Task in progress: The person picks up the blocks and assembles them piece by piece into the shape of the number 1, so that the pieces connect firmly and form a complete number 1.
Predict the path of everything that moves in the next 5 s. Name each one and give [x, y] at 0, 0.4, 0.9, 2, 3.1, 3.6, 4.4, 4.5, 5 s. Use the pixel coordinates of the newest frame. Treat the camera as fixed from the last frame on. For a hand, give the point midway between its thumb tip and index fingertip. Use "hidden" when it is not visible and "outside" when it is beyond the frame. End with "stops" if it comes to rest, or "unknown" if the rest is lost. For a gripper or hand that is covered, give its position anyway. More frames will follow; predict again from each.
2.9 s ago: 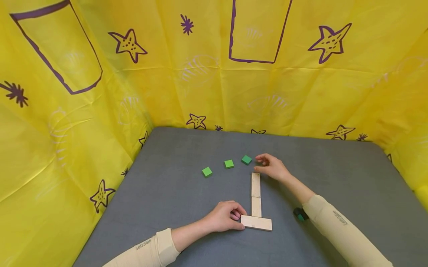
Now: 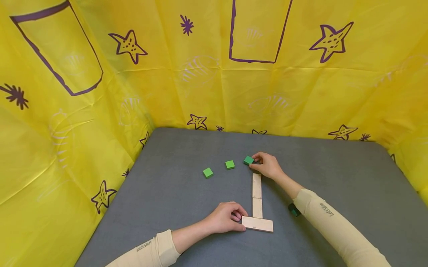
dark green square block: [249, 160] [250, 162] [252, 164] [254, 167] stops
left hand: [244, 226] [244, 226] [244, 227] [244, 226] [244, 226] [244, 226] [244, 223] [244, 222] [241, 206]
right hand: [250, 163] [251, 164] [254, 166] [256, 170] stops

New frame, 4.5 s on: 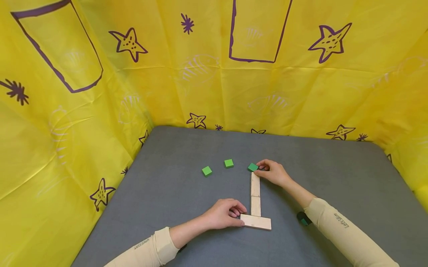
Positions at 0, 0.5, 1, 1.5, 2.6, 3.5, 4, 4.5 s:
left hand: [243, 220] [240, 204] [232, 185] [223, 171] [209, 164] [206, 171] stops

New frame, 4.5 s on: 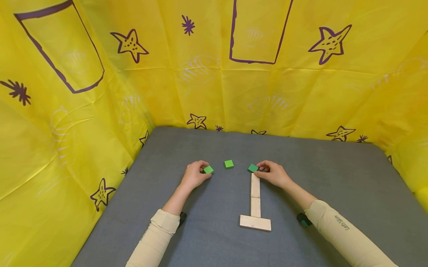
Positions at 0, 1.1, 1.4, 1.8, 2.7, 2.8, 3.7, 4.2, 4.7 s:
light green square block: [209, 170] [229, 166] [235, 167] [240, 168] [244, 170] stops
left hand: [207, 171] [229, 167] [235, 168] [241, 169] [244, 170] stops

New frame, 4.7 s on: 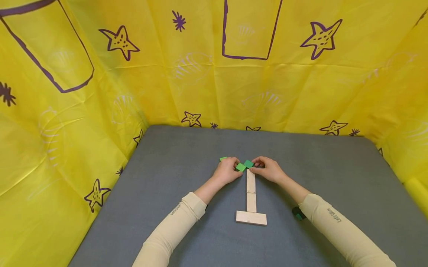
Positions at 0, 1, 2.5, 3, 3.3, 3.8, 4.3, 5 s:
left hand: [238, 169] [236, 165] [222, 156] [221, 160] [222, 161] [222, 162] [222, 161] [224, 159]

